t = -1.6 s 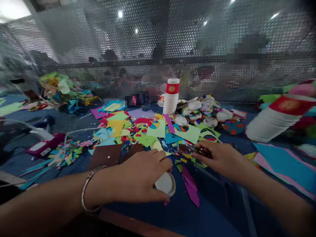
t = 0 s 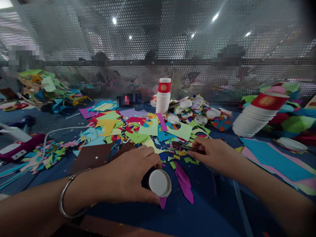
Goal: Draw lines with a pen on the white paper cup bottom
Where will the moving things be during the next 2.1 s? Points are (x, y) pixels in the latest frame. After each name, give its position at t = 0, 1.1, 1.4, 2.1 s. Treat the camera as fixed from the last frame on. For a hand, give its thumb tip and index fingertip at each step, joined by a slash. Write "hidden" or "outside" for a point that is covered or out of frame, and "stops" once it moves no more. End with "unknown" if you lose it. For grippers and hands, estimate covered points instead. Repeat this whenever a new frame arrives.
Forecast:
white paper cup bottom: (159, 183) (171, 160) (170, 157) (167, 157)
left hand: (162, 207)/(160, 172) (168, 172)/(177, 167) (168, 174)/(173, 157) (170, 159)/(161, 161)
right hand: (189, 151)/(197, 153) (174, 160)/(171, 154) (174, 159)/(176, 160) (176, 159)/(173, 156)

